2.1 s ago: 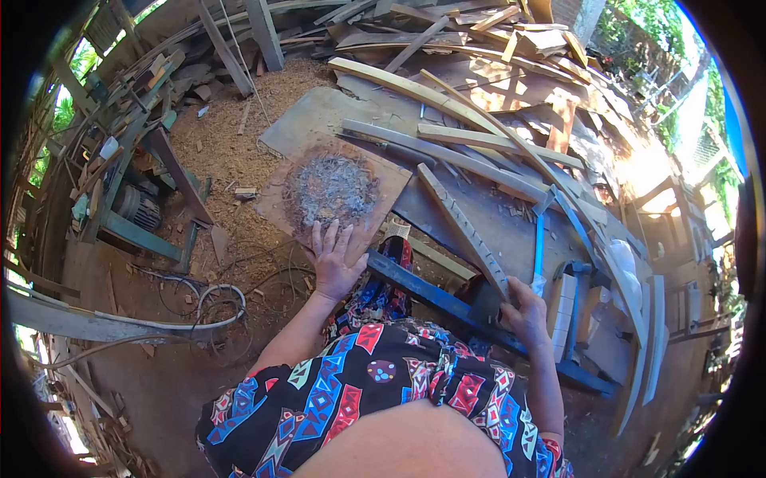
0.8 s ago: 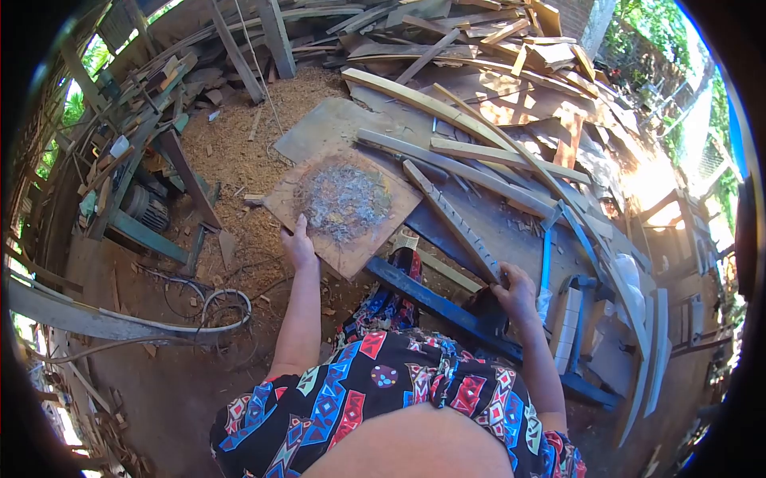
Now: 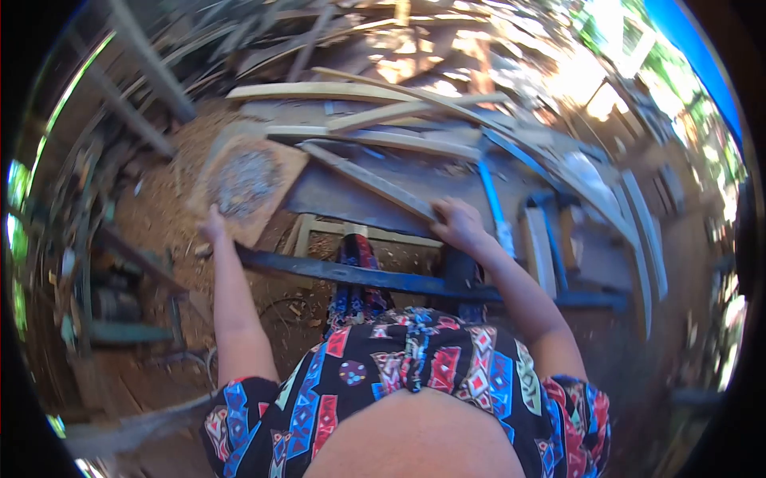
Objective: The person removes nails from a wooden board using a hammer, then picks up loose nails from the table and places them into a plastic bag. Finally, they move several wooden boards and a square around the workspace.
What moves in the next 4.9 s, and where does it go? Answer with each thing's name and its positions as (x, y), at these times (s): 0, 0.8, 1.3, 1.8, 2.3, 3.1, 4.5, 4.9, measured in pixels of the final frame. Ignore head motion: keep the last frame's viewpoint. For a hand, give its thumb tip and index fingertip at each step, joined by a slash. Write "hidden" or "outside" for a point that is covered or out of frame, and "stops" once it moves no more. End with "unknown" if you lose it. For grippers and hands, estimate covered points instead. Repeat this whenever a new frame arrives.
wooden strip with a row of nails: (369, 183) (392, 179) (406, 181) stops
claw hammer: (551, 233) (551, 233) (551, 233) (554, 223) (558, 214) (545, 153) (511, 168) (473, 167)
left hand: (215, 203)/(203, 222) (405, 190)/(388, 160) (412, 190)/(398, 167) (411, 191)/(398, 161) (414, 188)/(396, 162) (417, 181)/(397, 166) stops
right hand: (435, 226)/(433, 207) (524, 250)/(538, 221) (532, 239)/(538, 217) (558, 259)/(562, 246) (572, 241)/(571, 228) (558, 96)/(557, 113) (544, 103)/(547, 128) (433, 139)/(447, 149)

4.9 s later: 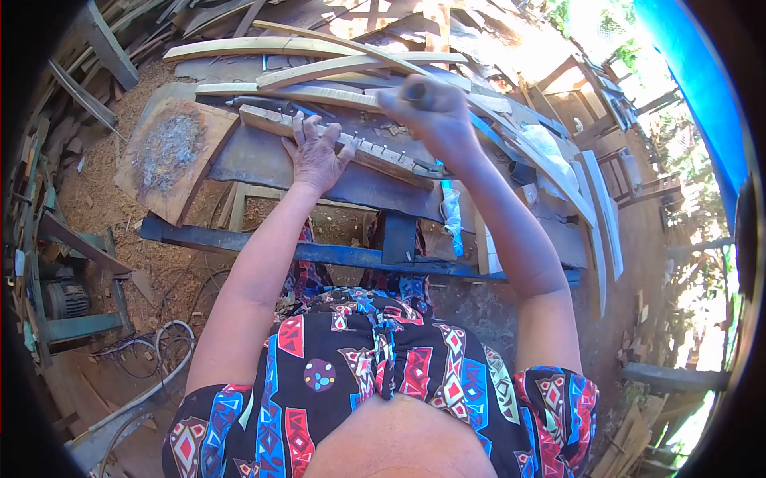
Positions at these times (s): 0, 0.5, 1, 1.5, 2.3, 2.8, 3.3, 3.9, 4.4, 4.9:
claw hammer: (431, 141) (494, 179) (493, 145) (440, 137) (440, 130) (437, 136) (431, 138) (478, 139) (494, 146) (523, 174)
right hand: (377, 99)/(392, 112) (560, 133)/(547, 153) (494, 81)/(492, 104) (378, 90)/(405, 108) (391, 103)/(418, 116) (386, 113)/(407, 128) (381, 115)/(402, 128) (527, 66)/(525, 95) (544, 76)/(539, 109) (554, 102)/(544, 125)

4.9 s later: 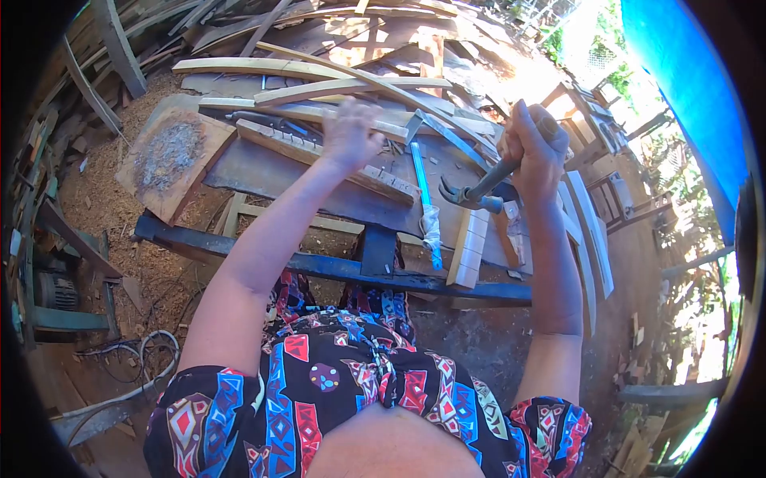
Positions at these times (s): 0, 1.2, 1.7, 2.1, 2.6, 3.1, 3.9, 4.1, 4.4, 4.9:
wooden strip with a row of nails: (328, 159) (323, 156) (334, 162) (335, 164) (334, 163) (344, 176) (331, 163) (331, 163) (328, 164) (336, 167)
claw hammer: (496, 177) (389, 137) (429, 149) (398, 166) (400, 175) (461, 162) (424, 149) (424, 146) (358, 134) (480, 199)
left hand: (380, 137)/(380, 110) (332, 151)/(315, 142) (343, 156)/(325, 144) (341, 157)/(325, 145) (347, 160)/(332, 149) (352, 163)/(336, 157) (340, 157)/(322, 149) stops
right hand: (521, 104)/(514, 128) (339, 81)/(356, 100) (424, 90)/(429, 110) (357, 141)/(378, 138) (324, 173)/(352, 171) (492, 96)/(489, 119) (390, 92)/(408, 110) (396, 105)/(400, 124) (308, 132)/(331, 140) (539, 152)/(521, 167)

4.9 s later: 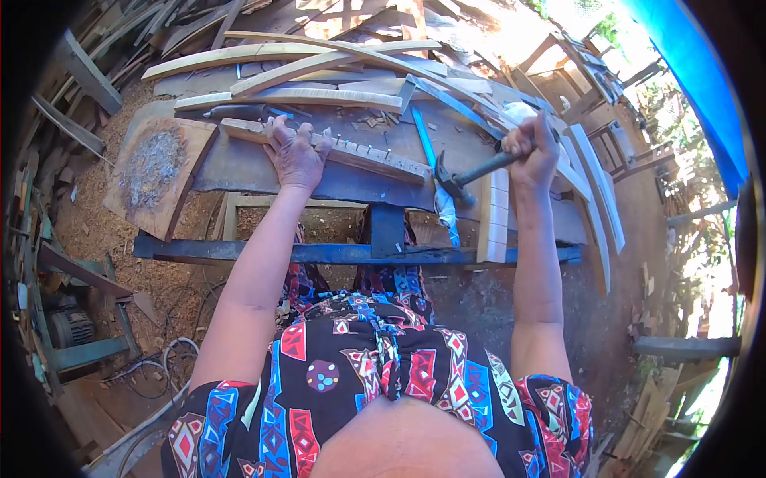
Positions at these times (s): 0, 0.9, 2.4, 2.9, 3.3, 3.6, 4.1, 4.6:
claw hammer: (486, 167) (498, 148) (422, 121) (390, 114) (420, 126) (407, 124) (446, 131) (403, 119)
left hand: (328, 136)/(309, 131) (350, 129)/(341, 107) (317, 134)/(284, 114) (315, 136)/(278, 105) (317, 133)/(284, 114) (320, 136)/(288, 116) (325, 133)/(293, 113) (327, 136)/(296, 115)
right hand: (545, 113)/(527, 130) (562, 97)/(539, 113) (389, 25)/(401, 57) (354, 23)/(369, 53) (438, 57)/(439, 83) (368, 55)/(386, 81) (473, 69)/(468, 86) (354, 67)/(377, 89)

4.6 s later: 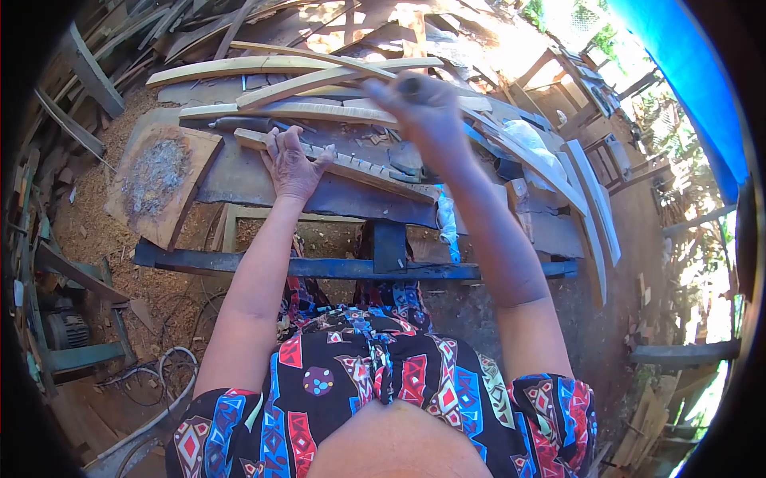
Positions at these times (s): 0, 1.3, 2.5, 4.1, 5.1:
claw hammer: (409, 141) (472, 156) (477, 164) (416, 145) (481, 176)
left hand: (331, 152)/(301, 131) (339, 147)/(308, 121) (363, 129)/(359, 107) (322, 146)/(305, 143) (325, 148)/(307, 139)
right hand: (364, 89)/(385, 110) (523, 90)/(508, 112) (518, 104)/(506, 124) (446, 71)/(437, 92) (534, 125)/(519, 142)

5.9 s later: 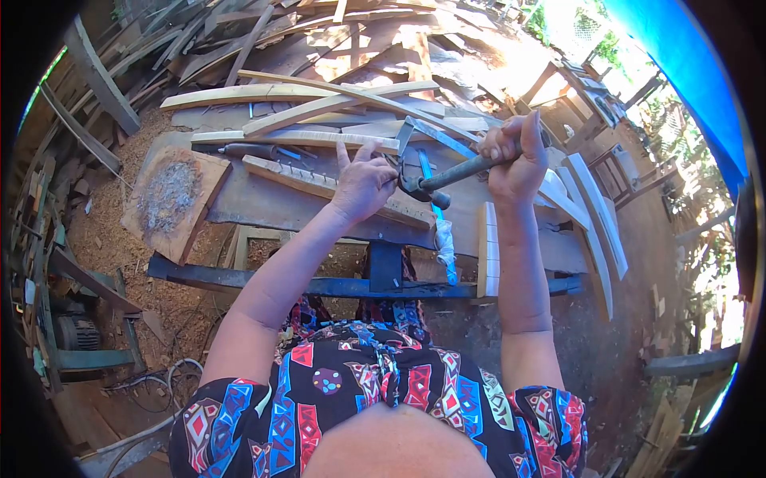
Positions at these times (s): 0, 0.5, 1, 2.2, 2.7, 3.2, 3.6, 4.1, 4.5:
wooden strip with a row of nails: (339, 190) (339, 190) (339, 190) (339, 190) (334, 188) stops
claw hammer: (461, 171) (473, 183) (471, 180) (493, 184) (387, 170) (356, 168) (356, 167) (335, 167) (455, 174)
left hand: (393, 181)/(393, 176) (396, 198)/(396, 196) (401, 207)/(402, 203) (350, 152)/(343, 130) (312, 169)/(285, 150) (308, 170)/(284, 142) (308, 172)/(287, 145) (308, 171)/(290, 156) (307, 168)/(290, 160)
right hand: (536, 112)/(516, 137) (549, 123)/(527, 141) (553, 124)/(529, 141) (537, 123)/(527, 146) (347, 94)/(360, 119) (303, 105)/(324, 126) (302, 103)/(323, 122) (277, 105)/(300, 122) (536, 118)/(525, 137)

